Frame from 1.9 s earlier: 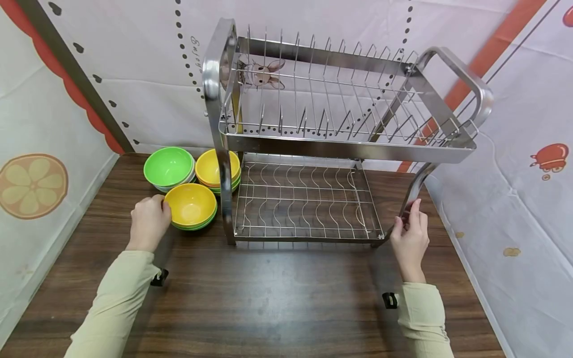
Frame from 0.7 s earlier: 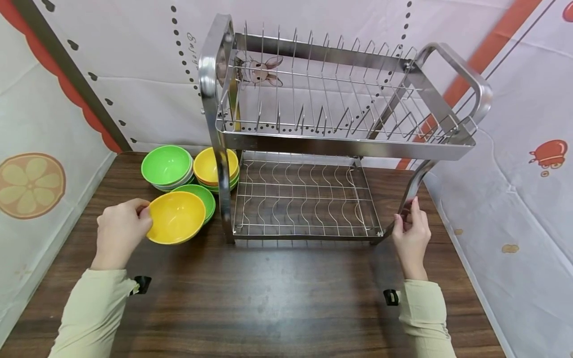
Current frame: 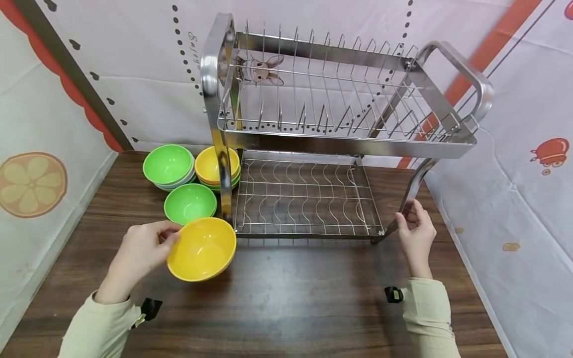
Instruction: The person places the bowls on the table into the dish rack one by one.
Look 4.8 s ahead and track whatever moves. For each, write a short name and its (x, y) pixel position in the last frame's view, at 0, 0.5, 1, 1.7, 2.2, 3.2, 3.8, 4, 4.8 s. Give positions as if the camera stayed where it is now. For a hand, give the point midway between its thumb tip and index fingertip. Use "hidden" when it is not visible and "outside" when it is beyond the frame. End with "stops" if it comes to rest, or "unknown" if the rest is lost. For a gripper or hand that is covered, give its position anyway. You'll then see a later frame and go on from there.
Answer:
yellow plastic bowl: (201, 250) (243, 256) (265, 259) (271, 258) (272, 255) (275, 249) (281, 240) (283, 231) (271, 180)
left hand: (175, 233) (218, 236) (239, 237) (248, 236) (249, 234) (248, 224) (218, 196) stops
right hand: (401, 207) (401, 207) (400, 208) (311, 250) (276, 281) (282, 278) (286, 267) (286, 256) (284, 188)

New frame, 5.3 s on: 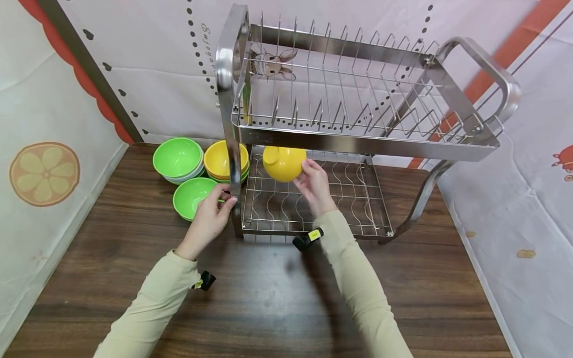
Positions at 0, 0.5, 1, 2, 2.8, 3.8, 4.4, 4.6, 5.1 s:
yellow plastic bowl: (284, 162) (278, 161) (275, 162) stops
right hand: (298, 159) (290, 159) (286, 161) (283, 162) (281, 162) (294, 163) (360, 198) (391, 204) (423, 207)

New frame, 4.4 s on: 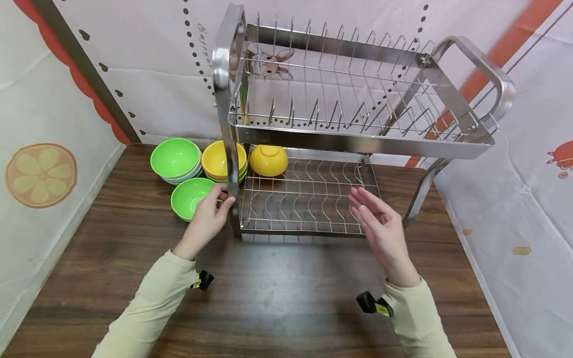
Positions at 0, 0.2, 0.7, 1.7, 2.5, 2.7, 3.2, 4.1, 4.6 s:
left hand: (227, 195) (228, 195) (227, 194) (227, 195) (178, 174) (171, 181) (169, 191) (168, 192) (167, 187)
right hand: (357, 197) (388, 203) (420, 206) (411, 206) stops

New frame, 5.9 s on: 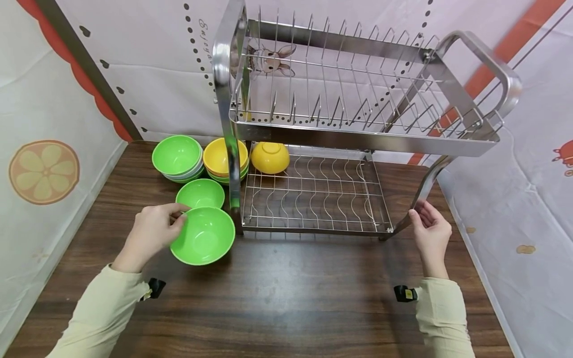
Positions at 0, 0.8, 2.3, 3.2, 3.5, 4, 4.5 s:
green plastic bowl: (203, 236) (251, 248) (275, 232) (277, 233) (278, 232) (283, 228) (295, 218)
left hand: (181, 213) (229, 227) (246, 219) (249, 218) (253, 217) (249, 205) (227, 191)
right hand: (414, 205) (414, 205) (321, 234) (285, 258) (287, 259) (290, 256) (300, 246)

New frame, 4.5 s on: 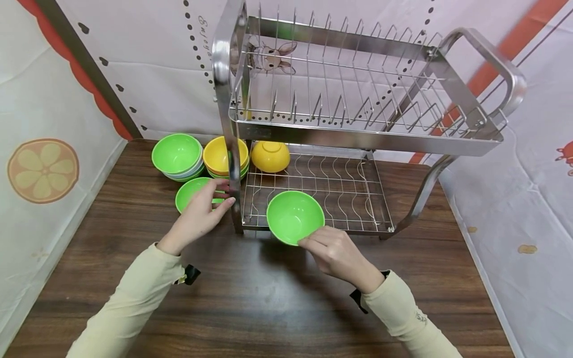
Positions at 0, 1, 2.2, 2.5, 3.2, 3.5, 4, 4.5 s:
green plastic bowl: (295, 218) (305, 174) (313, 156) (310, 156) stops
right hand: (301, 245) (318, 187) (328, 154) (324, 155) stops

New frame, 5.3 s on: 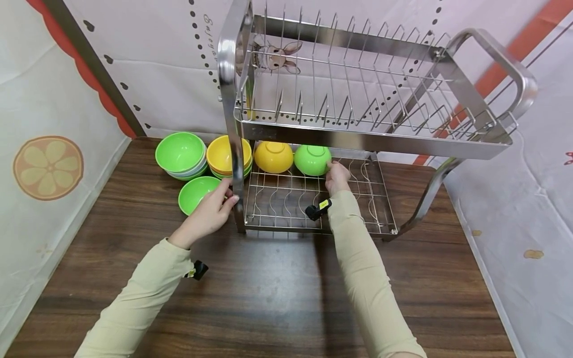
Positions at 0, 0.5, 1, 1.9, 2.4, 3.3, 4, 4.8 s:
left hand: (233, 192) (232, 192) (233, 192) (233, 191) (233, 191) (233, 191) (209, 182) (175, 187)
right hand: (325, 160) (329, 158) (344, 171) (426, 197) (430, 200) (423, 202) stops

